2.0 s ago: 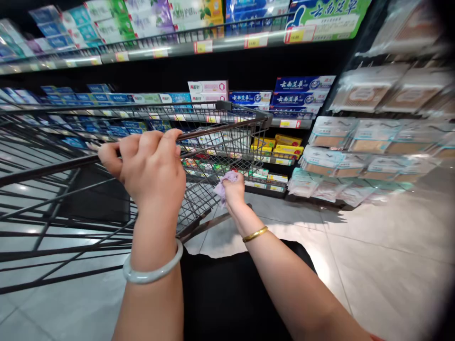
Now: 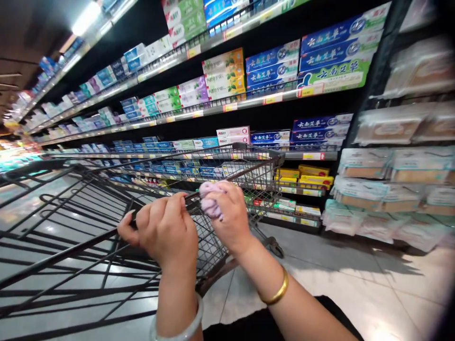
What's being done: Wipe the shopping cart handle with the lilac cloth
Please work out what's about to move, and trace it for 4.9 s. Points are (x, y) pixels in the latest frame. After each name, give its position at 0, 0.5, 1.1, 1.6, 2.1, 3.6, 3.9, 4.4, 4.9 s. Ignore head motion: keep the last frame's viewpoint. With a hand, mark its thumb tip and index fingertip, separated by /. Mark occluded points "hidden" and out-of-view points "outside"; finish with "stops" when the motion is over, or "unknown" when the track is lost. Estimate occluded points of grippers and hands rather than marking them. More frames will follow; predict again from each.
lilac cloth: (212, 198) (225, 202) (230, 207) (212, 221) (225, 213) (246, 206) (224, 223) (222, 236) (229, 228)
black wire shopping cart: (142, 223) (139, 225) (145, 219) (148, 222) (159, 220) (164, 221) (168, 220) (167, 224) (162, 228)
left hand: (180, 202)/(185, 197) (181, 203)/(186, 197) (180, 203)/(185, 197) (183, 202)/(188, 198) (186, 204)/(189, 195) (185, 204)/(191, 189) (185, 206)/(193, 189) (185, 200)/(190, 192) (185, 203)/(191, 193)
right hand: (216, 207)/(207, 200) (229, 208)/(218, 202) (233, 219)/(225, 204) (221, 229)/(208, 220) (232, 222)/(220, 214) (245, 213)/(240, 208) (231, 228)/(223, 221) (225, 237)/(225, 230) (228, 230)/(229, 222)

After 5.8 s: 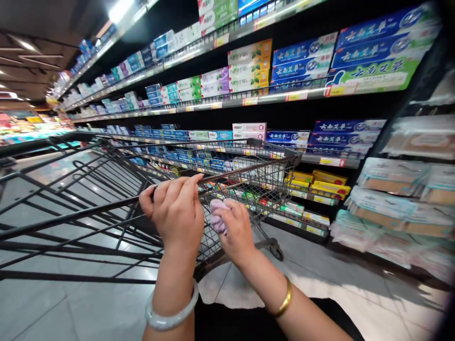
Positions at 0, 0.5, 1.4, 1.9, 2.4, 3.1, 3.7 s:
lilac cloth: (218, 215) (228, 199) (231, 189) (232, 194) (211, 192) (166, 212) (214, 199)
black wire shopping cart: (153, 204) (156, 220) (157, 219) (146, 233) (115, 241) (65, 233) (96, 224)
left hand: (195, 187)/(201, 176) (156, 192)/(143, 204) (149, 198)/(134, 215) (132, 224)/(109, 251) (131, 218)/(111, 242) (139, 205)/(132, 220) (158, 193)/(149, 209)
right hand: (226, 224)/(214, 214) (236, 206)/(225, 198) (233, 200)/(225, 187) (234, 202)/(225, 191) (212, 205)/(195, 192) (182, 219)/(163, 199) (214, 208)/(208, 191)

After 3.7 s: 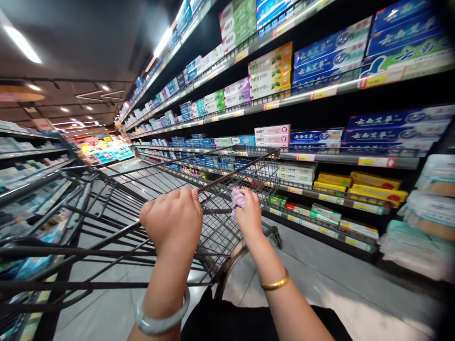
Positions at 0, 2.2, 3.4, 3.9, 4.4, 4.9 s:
lilac cloth: (238, 200) (234, 201) (223, 206) (212, 216) (215, 217) (236, 211)
black wire shopping cart: (156, 213) (184, 203) stops
left hand: (194, 192)/(187, 205) (199, 198)/(201, 205) (198, 196)/(196, 207) unknown
right hand: (238, 208)/(233, 192) (235, 210)/(231, 193) (225, 215)/(225, 199) (209, 225)/(208, 207) (219, 224)/(217, 210) (236, 218)/(236, 206)

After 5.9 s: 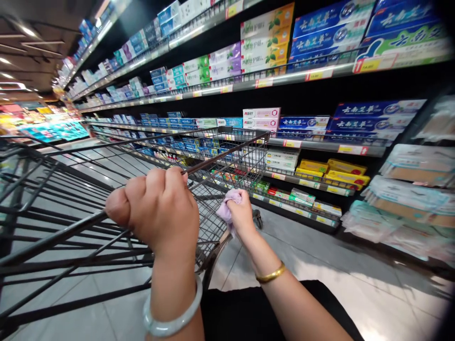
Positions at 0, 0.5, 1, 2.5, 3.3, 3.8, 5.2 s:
lilac cloth: (229, 206) (221, 210) (221, 212) (193, 205) (198, 202) (210, 195) hidden
black wire shopping cart: (146, 199) (145, 197) (157, 190) (145, 192) (160, 196) (170, 197) (209, 192)
left hand: (184, 179)/(186, 181) (185, 171)/(187, 175) (188, 170)/(187, 170) (157, 185)/(163, 171) (150, 185)/(165, 167) (164, 181)/(179, 165) (268, 171)/(247, 158)
right hand: (229, 202)/(232, 195) (222, 207)/(225, 200) (219, 210)/(224, 204) (196, 221)/(191, 201) (196, 214)/(194, 199) (207, 203)/(204, 188) unknown

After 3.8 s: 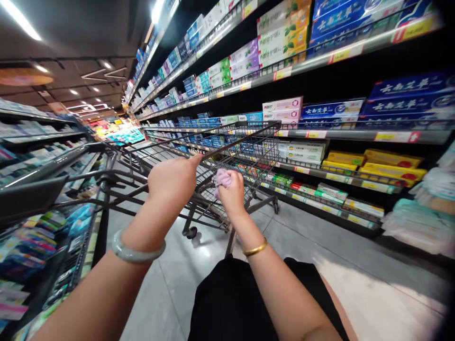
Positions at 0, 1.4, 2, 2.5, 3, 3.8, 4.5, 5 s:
lilac cloth: (223, 180) hidden (260, 179) (255, 204) (254, 193) (257, 183) (254, 176) (251, 178)
black wire shopping cart: (192, 178) (212, 173) (206, 177) (202, 178) (200, 168) (202, 163) (219, 166) (223, 168)
left hand: (187, 167)/(198, 156) (256, 159)/(246, 150) (256, 157)/(245, 155) (245, 158)/(237, 153) (242, 160)/(234, 148) (237, 170)/(239, 149) (243, 171)/(237, 164) (246, 172)/(236, 162)

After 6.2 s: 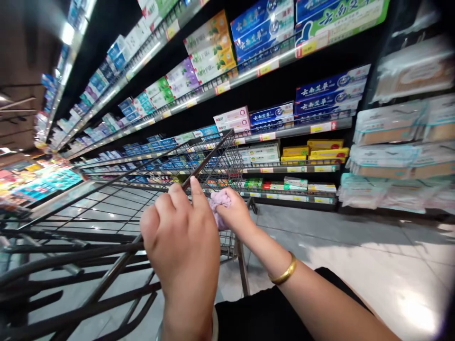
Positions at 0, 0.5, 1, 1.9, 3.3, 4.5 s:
lilac cloth: (220, 203) (218, 201) (210, 199) (206, 198) (214, 206) (219, 207)
black wire shopping cart: (135, 223) (132, 224) (132, 224) (131, 223) (122, 229) (124, 231)
left hand: (200, 204)/(197, 184) (193, 206)/(191, 182) (192, 207)/(189, 181) (186, 206)/(180, 179) (181, 209)/(178, 184) (180, 210)/(178, 185)
right hand: (216, 207)/(216, 201) (217, 205)/(214, 196) (205, 209)/(199, 198) (207, 211)/(197, 197) (213, 214)/(206, 205) (216, 214)/(209, 207)

